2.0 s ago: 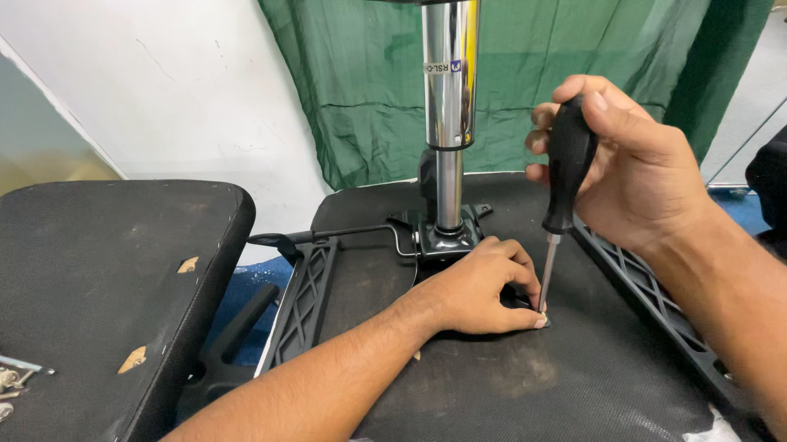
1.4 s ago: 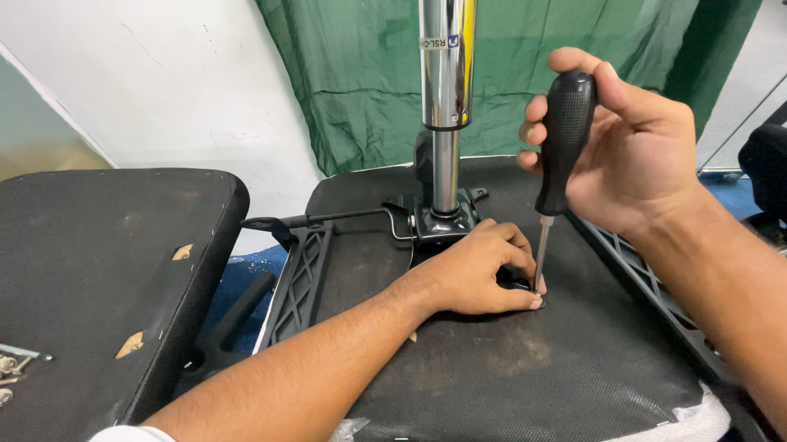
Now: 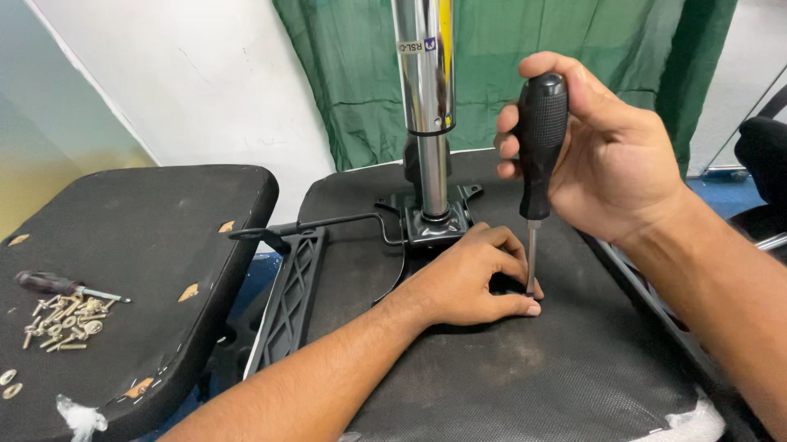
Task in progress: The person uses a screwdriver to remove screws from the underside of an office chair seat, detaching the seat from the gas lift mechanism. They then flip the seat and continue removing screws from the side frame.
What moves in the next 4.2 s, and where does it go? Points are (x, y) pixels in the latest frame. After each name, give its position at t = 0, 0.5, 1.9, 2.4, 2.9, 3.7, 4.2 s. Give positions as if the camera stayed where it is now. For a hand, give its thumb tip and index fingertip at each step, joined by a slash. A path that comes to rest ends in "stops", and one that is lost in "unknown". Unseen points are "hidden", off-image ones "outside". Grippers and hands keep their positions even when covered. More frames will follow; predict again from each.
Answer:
black-handled screwdriver: (536, 187) (567, 197) (553, 172) (563, 189) (561, 175) (558, 182) (560, 183)
silver screw with washer: (531, 297) (549, 311) (542, 292) (536, 274) hidden hidden hidden
left hand: (533, 319)/(536, 300) (552, 332)/(553, 312) (540, 307)/(538, 288) (537, 289)/(539, 276) (541, 270)/(524, 253) (540, 270)/(535, 264) (557, 263)/(516, 259)
right hand: (581, 72)/(532, 71) (641, 76)/(572, 80) (606, 67)/(562, 68) (590, 79)/(550, 94) (598, 56)/(549, 90) (589, 60)/(544, 101) (589, 62)/(545, 99)

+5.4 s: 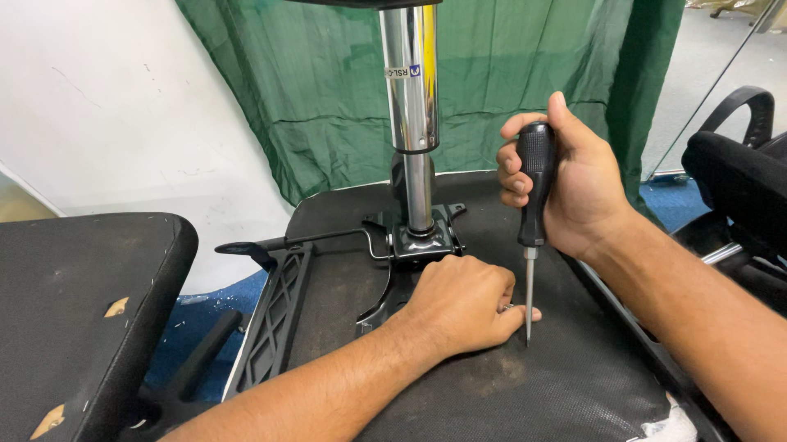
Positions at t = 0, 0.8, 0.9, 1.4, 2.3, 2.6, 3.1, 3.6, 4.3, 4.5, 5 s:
black-handled screwdriver: (532, 227) (552, 155) (544, 156) (509, 190) (510, 203) (516, 201) (529, 201) stops
left hand: (533, 318)/(491, 311) (518, 324)/(502, 310) (520, 320)/(494, 305) (505, 317)/(507, 302) stops
right hand: (561, 90)/(512, 132) (575, 88)/(583, 54) (575, 85)/(572, 51) (531, 112)/(501, 79) (547, 111)/(504, 84) (548, 110)/(512, 90) (570, 94)/(527, 98) (574, 91)/(541, 105) (579, 83)/(551, 83) (579, 88)/(551, 91) (578, 81)/(546, 87)

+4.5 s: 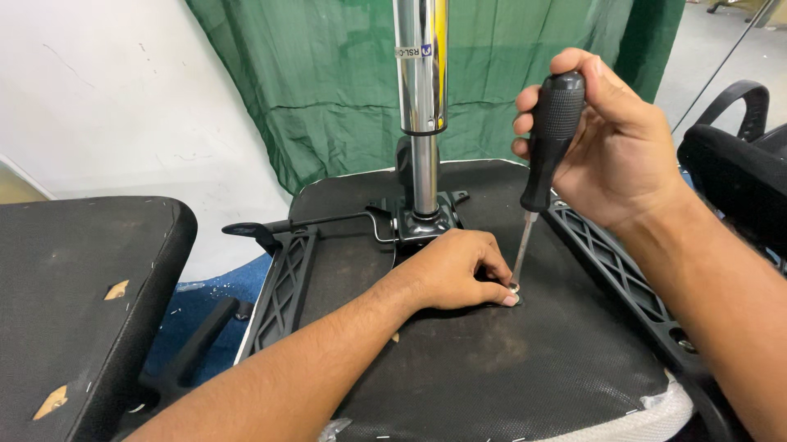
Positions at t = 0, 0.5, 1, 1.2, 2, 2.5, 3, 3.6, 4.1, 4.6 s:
right hand: (596, 66)/(565, 70) (594, 60)/(561, 66) (606, 61)/(579, 63) (603, 65)/(581, 75) (600, 69)/(578, 66) (605, 58)/(581, 63) (604, 73)/(582, 73) (625, 55)/(595, 77) (621, 51)/(596, 92) (613, 70)/(586, 87)

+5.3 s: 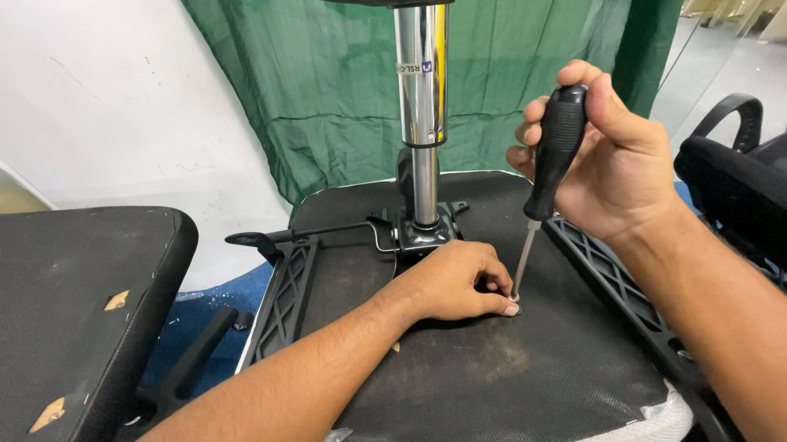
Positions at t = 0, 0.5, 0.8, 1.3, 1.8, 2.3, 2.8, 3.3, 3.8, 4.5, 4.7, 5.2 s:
right hand: (606, 86)/(574, 83) (591, 77)/(565, 87) (605, 66)/(574, 95) (611, 65)/(568, 83) (618, 57)/(569, 79) (602, 70)/(568, 70) (598, 81)/(564, 70) (618, 67)/(583, 94) (618, 66)/(589, 100) (608, 64)/(569, 70) (616, 65)/(572, 84) (638, 61)/(584, 93)

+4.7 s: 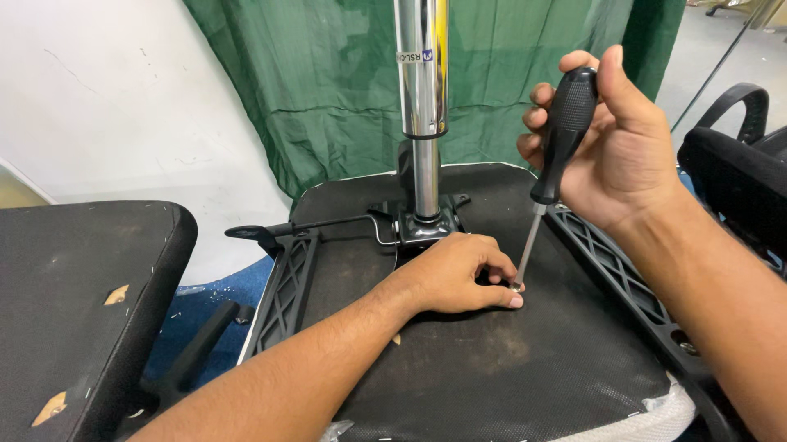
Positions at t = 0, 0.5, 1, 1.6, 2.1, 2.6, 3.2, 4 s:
right hand: (622, 49)/(576, 69) (644, 45)/(589, 78) (605, 57)/(564, 70) (602, 57)/(557, 68) (628, 55)/(578, 82) (633, 44)/(578, 74) (628, 50)/(597, 81) (589, 84)/(560, 97)

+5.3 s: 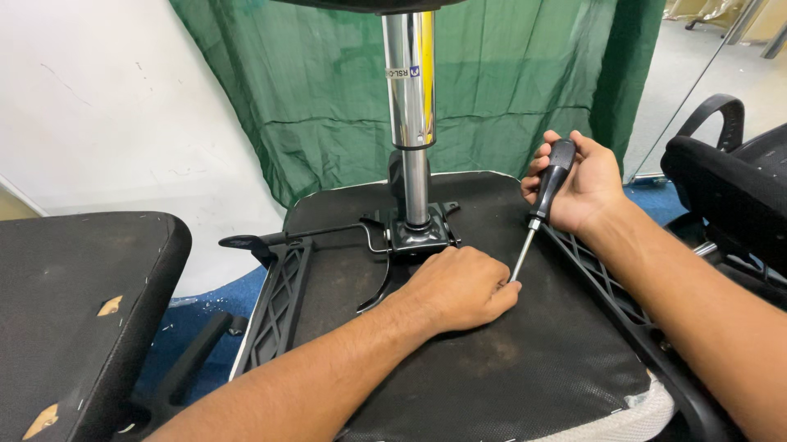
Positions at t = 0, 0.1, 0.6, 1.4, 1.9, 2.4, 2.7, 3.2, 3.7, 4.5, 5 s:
black-handled screwdriver: (542, 206) (542, 207) (543, 212) (552, 208) (559, 192) (559, 195) (558, 196) (560, 180) (548, 187) (534, 192) (531, 194)
left hand: (515, 289)/(489, 298) (521, 290)/(493, 300) (500, 325)/(489, 301) (505, 315)/(490, 303) (500, 311)/(495, 301) (513, 309)/(498, 294) (514, 308)/(494, 298) (501, 310)/(508, 295) (502, 307)/(500, 292) (501, 311)/(490, 293) (493, 318)/(492, 298)
right hand: (573, 133)/(550, 135) (573, 134)/(550, 136) (578, 136)/(554, 138) (590, 123)/(567, 128) (618, 95)/(592, 102) (611, 103)/(586, 108) (610, 103)/(584, 109) (646, 67)/(603, 86) (617, 65)/(572, 95) (605, 76)/(555, 110) (583, 103)/(551, 90)

